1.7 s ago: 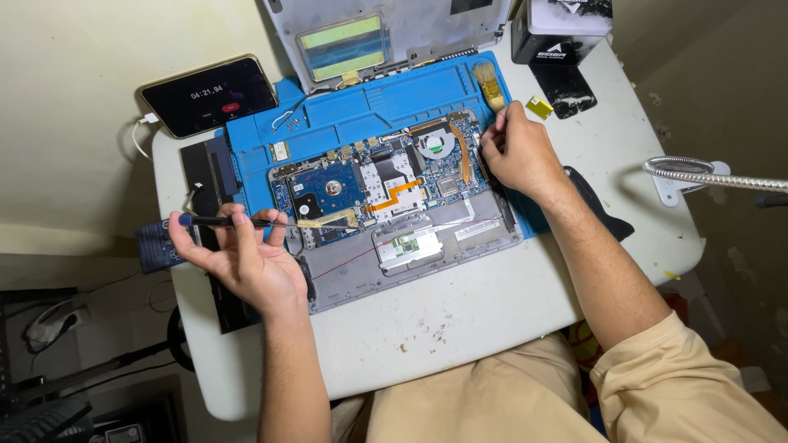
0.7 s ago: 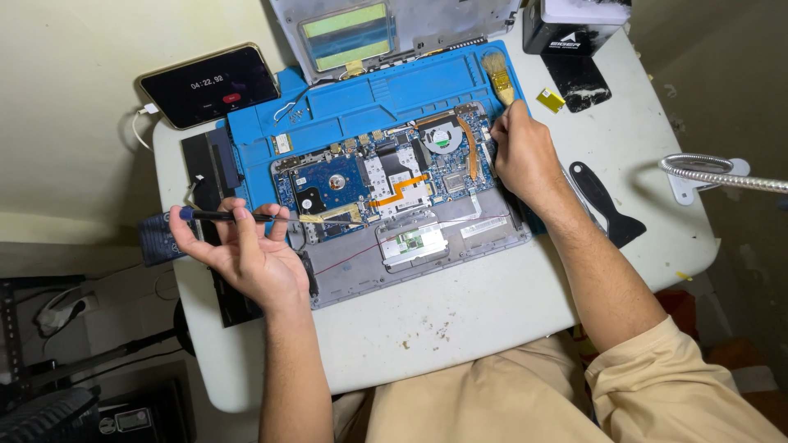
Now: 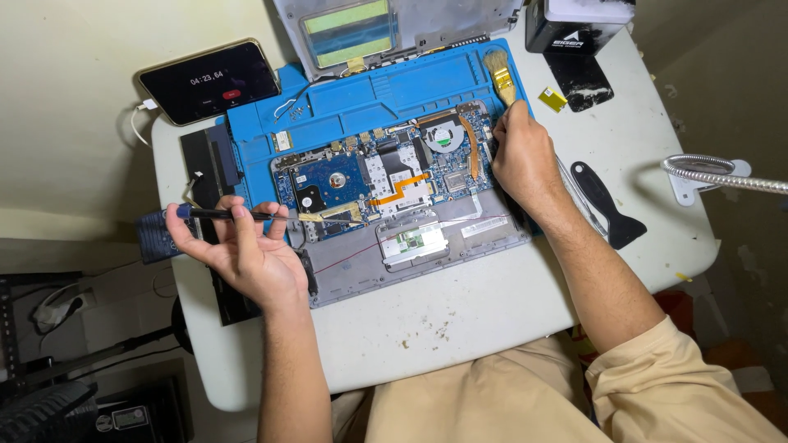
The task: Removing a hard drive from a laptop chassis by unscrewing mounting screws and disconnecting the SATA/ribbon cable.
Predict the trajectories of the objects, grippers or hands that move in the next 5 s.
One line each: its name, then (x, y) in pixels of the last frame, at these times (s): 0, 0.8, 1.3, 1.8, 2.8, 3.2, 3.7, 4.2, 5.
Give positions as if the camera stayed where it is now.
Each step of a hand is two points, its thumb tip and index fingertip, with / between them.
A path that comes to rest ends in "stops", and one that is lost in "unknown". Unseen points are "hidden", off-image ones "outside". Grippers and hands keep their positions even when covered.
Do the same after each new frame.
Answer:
screwdriver with black handle and blue cap: (257, 215) (258, 214) (263, 216) (262, 217) (227, 220) (245, 299) (296, 299) (296, 298) (288, 295)
left hand: (233, 207)/(173, 212) (234, 207)/(173, 211) (237, 206)/(175, 212) (243, 205)/(179, 208) (205, 217)/(134, 219) (257, 283)/(259, 263) (312, 286)/(302, 276) (313, 290)/(312, 289) (317, 279)/(293, 267)
right hand: (501, 129)/(504, 129) (510, 132)/(519, 128) (510, 164)/(528, 136) (515, 167)/(539, 140) (506, 205)/(536, 160) (505, 206)/(533, 170) (501, 209)/(535, 173) (492, 214)/(529, 175) (508, 225)/(548, 179)

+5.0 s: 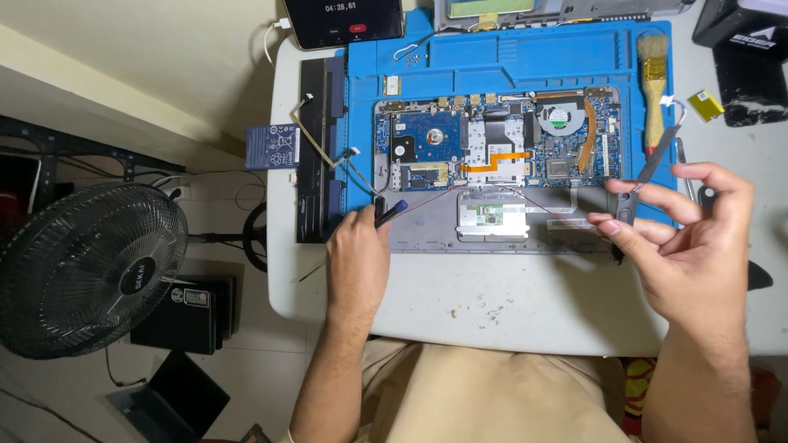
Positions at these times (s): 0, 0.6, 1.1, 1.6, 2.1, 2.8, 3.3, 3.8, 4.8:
screwdriver with black handle and blue cap: (359, 233) (386, 121) (424, 79) (412, 64) (408, 80) (392, 102) (361, 189) (326, 228) (348, 159)
small black wired laptop speaker: (623, 219) (672, 94) (579, 51) outside (565, 60) (561, 80) (558, 70) (567, 71) (568, 70)
small black wired laptop speaker: (379, 210) (414, 92) (464, 68) (453, 40) (446, 68) (455, 81) (447, 82) stops
left hand: (389, 226)/(371, 209) (406, 118)/(408, 87) (443, 81)/(456, 64) (427, 55)/(438, 30) (445, 88)/(449, 69) (448, 108)/(444, 78) (421, 175)/(417, 157) (391, 215)/(382, 197) (313, 198)/(400, 160)
right hand: (612, 225)/(683, 185) (649, 92)/(670, 73) (588, 51)/(571, 49) outside (554, 55)/(548, 51) (566, 81)/(568, 56) (572, 80)/(566, 69) (611, 78)/(576, 69) (594, 122)/(593, 107)

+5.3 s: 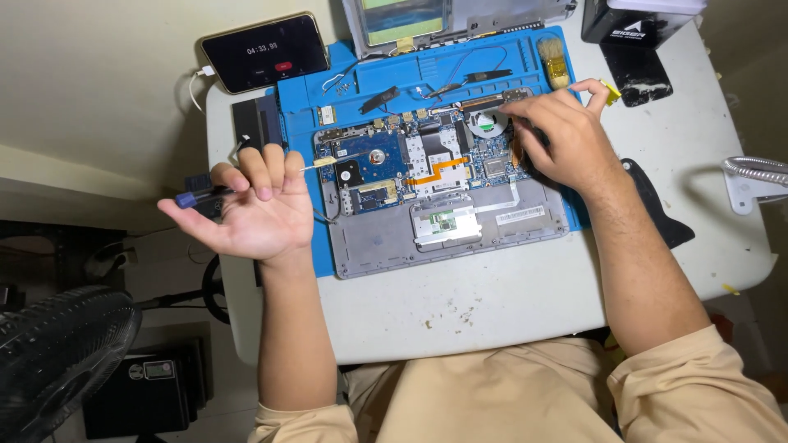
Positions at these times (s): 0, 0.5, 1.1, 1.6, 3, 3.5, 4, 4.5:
screwdriver with black handle and blue cap: (261, 180) (256, 177) (273, 177) (376, 178) (416, 181) stops
left hand: (166, 211)/(246, 196) (161, 198)/(218, 186) (170, 197)/(228, 177) (426, 184)/(437, 176) (428, 194)/(463, 184) (426, 196)/(462, 184) (425, 195)/(456, 189) (425, 197)/(460, 184)
right hand: (520, 122)/(503, 113) (504, 145)/(485, 144) (492, 173)/(483, 171) (488, 174)/(484, 164) (491, 156)/(469, 165) (489, 156)/(474, 168) (488, 163)/(465, 176) (498, 152)/(482, 148)

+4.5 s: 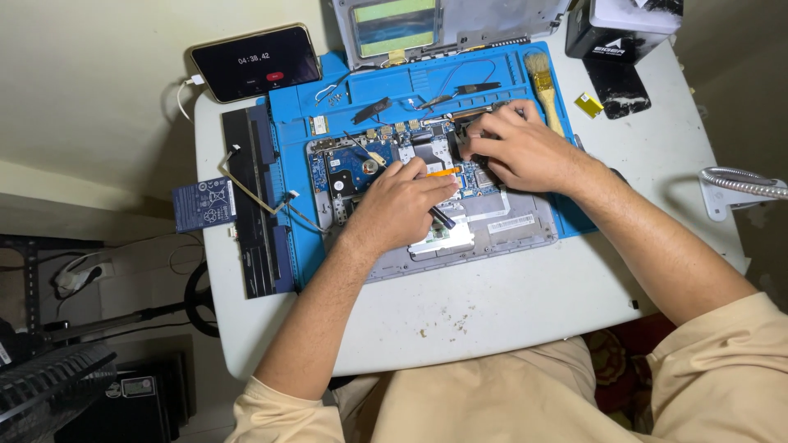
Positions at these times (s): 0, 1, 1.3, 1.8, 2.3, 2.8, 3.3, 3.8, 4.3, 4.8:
screwdriver with black handle and blue cap: (408, 187) (400, 178) (400, 180) (398, 179) (396, 180) (392, 175) (283, 114) (292, 109) (374, 155) (395, 166)
left hand: (419, 204)/(453, 191) (420, 191)/(444, 175) (416, 191)/(443, 176) (416, 192)/(444, 176) (415, 191)/(442, 177) (414, 183)/(435, 176) (334, 103)/(318, 76) (340, 103)/(323, 76) (416, 167)/(421, 160) (434, 180)/(442, 174)
right hand: (488, 160)/(473, 157) (488, 165)/(465, 167) (481, 154)/(450, 164) (481, 154)/(454, 162) (478, 153)/(452, 166) (477, 152)/(444, 168) (477, 150)/(455, 170) (476, 150)/(461, 169) stops

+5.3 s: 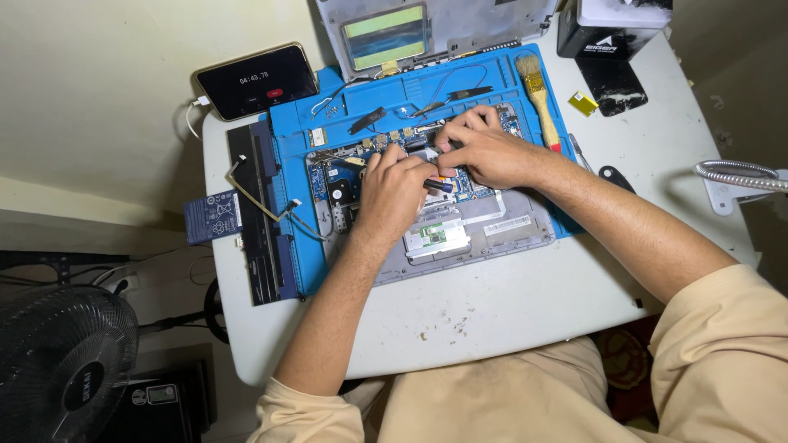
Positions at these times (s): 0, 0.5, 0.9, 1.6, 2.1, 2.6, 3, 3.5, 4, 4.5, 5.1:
screwdriver with black handle and blue cap: (390, 172) (389, 176) (399, 179) (411, 179) (407, 177) (405, 177) (405, 182) (393, 181) (299, 188) (277, 195) (300, 235)
left hand: (428, 182)/(435, 175) (425, 184)/(431, 178) (432, 183)/(435, 173) (447, 173)/(443, 171) (438, 171)/(439, 167) (433, 181)/(443, 173) (439, 193)/(447, 180) (440, 187)/(439, 171) (356, 174)/(348, 163) (338, 187)/(327, 179) (355, 229)/(338, 216)
right hand: (466, 156)/(448, 174) (468, 152)/(450, 163) (491, 155)/(475, 147) (490, 154)/(480, 149) (488, 156)/(474, 150) (487, 156)/(474, 152) (486, 158)/(474, 154) (483, 162)/(473, 158) (436, 196)/(435, 161) (444, 188)/(440, 164) (409, 210)/(408, 189)

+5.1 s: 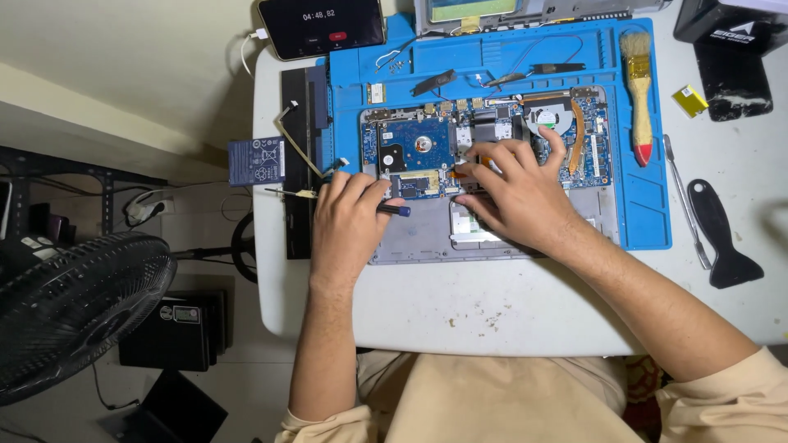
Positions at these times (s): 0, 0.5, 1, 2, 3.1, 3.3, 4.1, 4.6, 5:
orange ribbon cable: (484, 162) (482, 160) (463, 178) (457, 174) (455, 172) (455, 172) (477, 167) stops
left hand: (400, 204)/(385, 187) (402, 202)/(385, 193) (400, 199)/(387, 191) (400, 190)/(375, 172) stops
right hand: (462, 194)/(465, 171) (455, 189)/(464, 169) (451, 189)/(466, 168) (451, 192)/(461, 156) (452, 195)/(456, 155) (452, 194)/(456, 154) (460, 123)/(459, 112) (461, 118)/(462, 117) (468, 116)/(464, 121)

